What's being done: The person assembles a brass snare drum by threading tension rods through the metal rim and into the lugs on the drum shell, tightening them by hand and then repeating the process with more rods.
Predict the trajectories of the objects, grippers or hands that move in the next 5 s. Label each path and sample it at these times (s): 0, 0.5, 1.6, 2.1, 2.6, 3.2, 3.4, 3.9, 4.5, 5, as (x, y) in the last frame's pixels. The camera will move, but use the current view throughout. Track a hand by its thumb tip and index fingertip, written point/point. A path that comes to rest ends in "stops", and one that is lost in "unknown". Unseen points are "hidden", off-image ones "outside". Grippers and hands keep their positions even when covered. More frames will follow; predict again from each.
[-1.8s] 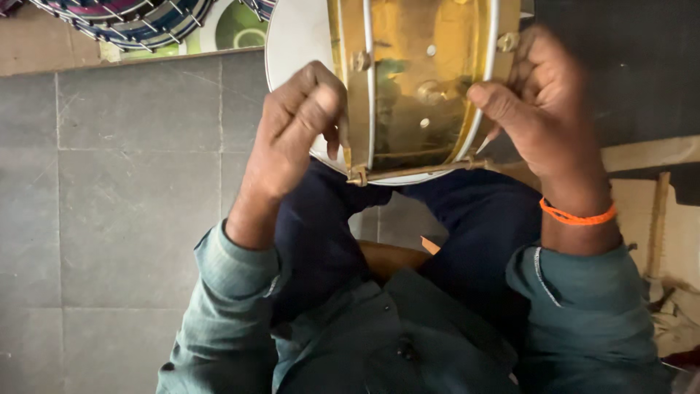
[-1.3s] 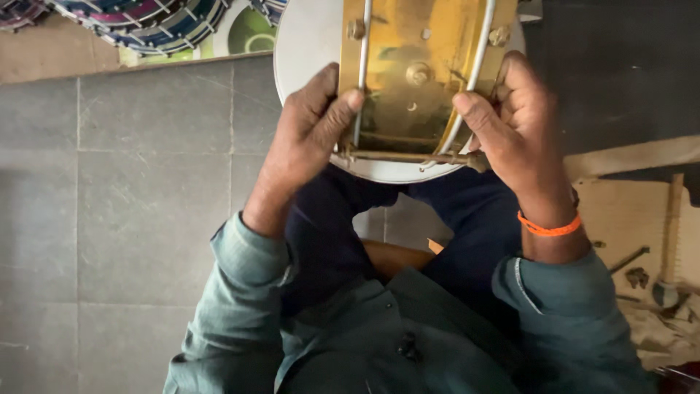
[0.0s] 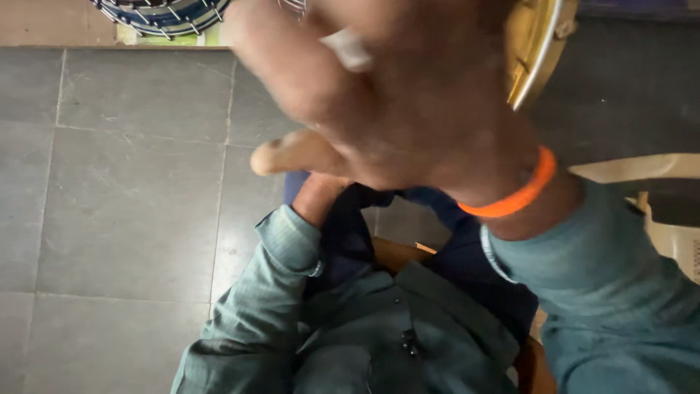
brass snare drum: (530, 44) (474, 57) (469, 94) (466, 103) (438, 79) (381, 52) (361, 50) (350, 59) (348, 52) (352, 44)
left hand: (400, 130)/(398, 125) (412, 108)/(404, 116) unknown
right hand: (354, 143)/(372, 52) (571, 66)/(598, 33) (483, 116)/(500, 119) (486, 112)/(512, 116) (568, 215)/(579, 220) (486, 172)/(481, 167) (443, 141)/(458, 114) (438, 126)/(442, 115) (436, 134)/(443, 122) (439, 119)/(437, 139)

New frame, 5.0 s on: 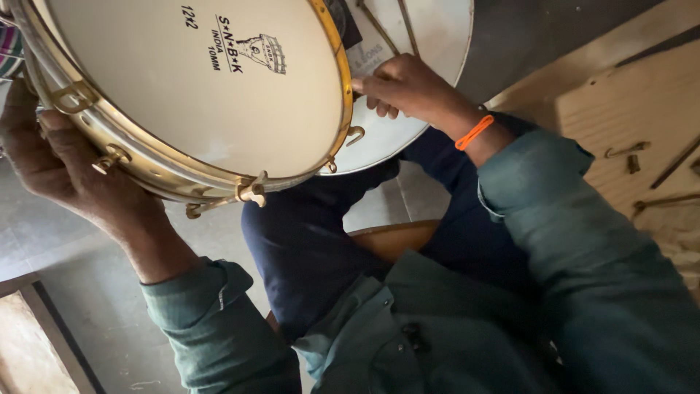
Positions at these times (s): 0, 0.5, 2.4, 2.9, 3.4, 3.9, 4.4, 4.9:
brass snare drum: (186, 88) (190, 86) (147, 64) (155, 79) (153, 73) (175, 72) (184, 83) (212, 86)
left hand: (52, 119)/(28, 86) (48, 119)/(24, 84) outside/(4, 91) (18, 125)/(20, 93) (48, 137)/(68, 129) (78, 140)/(90, 135) (73, 118)/(63, 89) (105, 72)/(75, 49)

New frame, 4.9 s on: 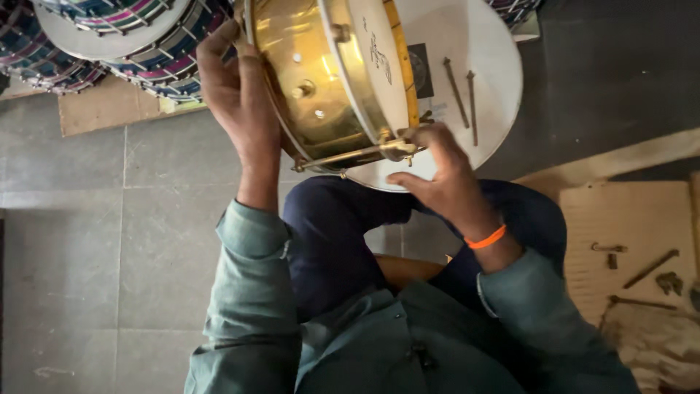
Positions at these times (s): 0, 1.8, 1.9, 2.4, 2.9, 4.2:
brass snare drum: (330, 79) (402, 122) (407, 119) (386, 93) (386, 93) (393, 81)
long metal tension rod: (651, 268) (651, 268) (651, 268) (631, 234) (606, 192) (280, 81)
left hand: (246, 46)/(234, 24) (305, 122)/(286, 90) (305, 121)/(288, 90) (275, 130)/(273, 108) (389, 187)/(390, 159) (205, 104)/(209, 89)
right hand: (395, 174)/(411, 134) (654, 323)/(652, 323) (643, 299)/(642, 305) (625, 291)/(636, 296) (586, 215)/(576, 202) (435, 148)/(445, 116)

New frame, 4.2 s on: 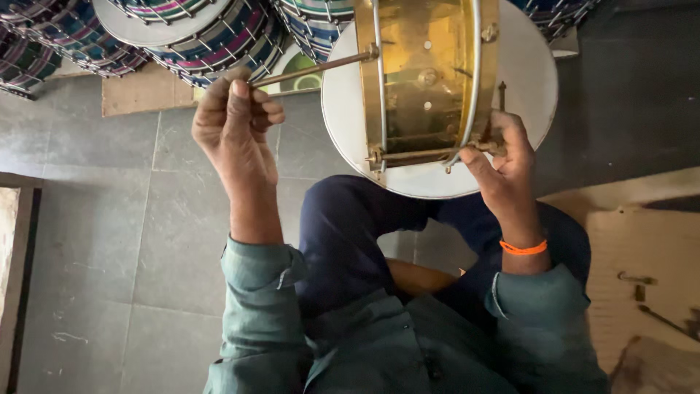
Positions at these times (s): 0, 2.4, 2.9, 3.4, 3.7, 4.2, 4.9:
brass snare drum: (427, 79) (407, 93) (450, 93) (451, 96) (445, 92) (448, 101) (450, 105)
long metal tension rod: (312, 69) hidden (443, 60) (444, 61) (443, 56) (448, 53) (440, 57)
left hand: (235, 85)/(241, 71) (369, 54)/(365, 21) (381, 68)/(377, 59) (377, 68)/(372, 63) (375, 67)/(370, 66) (375, 70)/(371, 69) (383, 74)/(372, 71)

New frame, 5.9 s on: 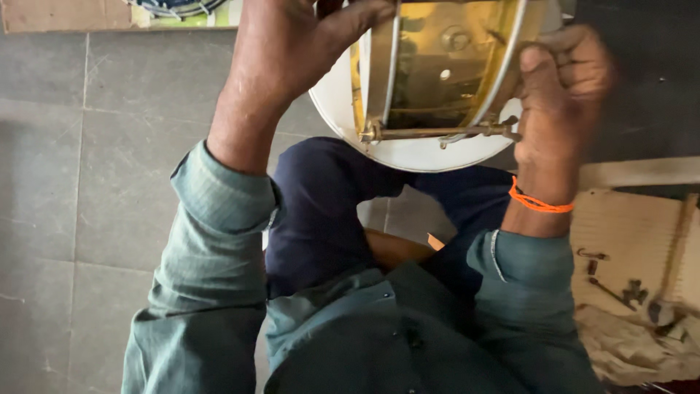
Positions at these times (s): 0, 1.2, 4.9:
brass snare drum: (446, 63) (441, 88) (450, 35)
left hand: (386, 7)/outside (382, 34)/(383, 60) (406, 51)/(401, 60)
right hand: (532, 47)/(540, 56) (492, 77)/(504, 65) outside

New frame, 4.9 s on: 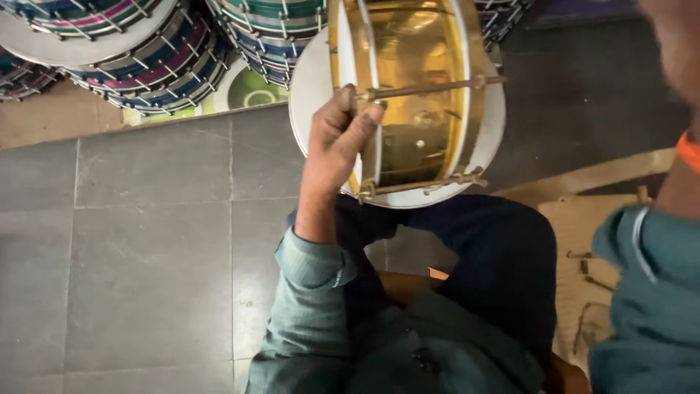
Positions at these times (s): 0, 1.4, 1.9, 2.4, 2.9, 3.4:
brass snare drum: (410, 93) (404, 101) (356, 124) (348, 126) (374, 117) (387, 107)
long metal tension rod: (434, 88) (418, 74) (351, 75) (356, 77) (361, 79) (398, 75)
small brass nut: (584, 267) (584, 267) (584, 267) (560, 267) (539, 208) (493, 79)
left hand: (378, 109)/(376, 116) (373, 92)/(363, 114) (307, 122)/(295, 122) (288, 136)/(269, 121) (351, 128)/(302, 89) (356, 122)/(318, 75)
right hand: (576, 21)/(571, 11) (451, 116)/(441, 108) (663, 251)/(665, 256) (559, 271)/(570, 271) (582, 219)/(588, 207) (523, 89)/(528, 78)

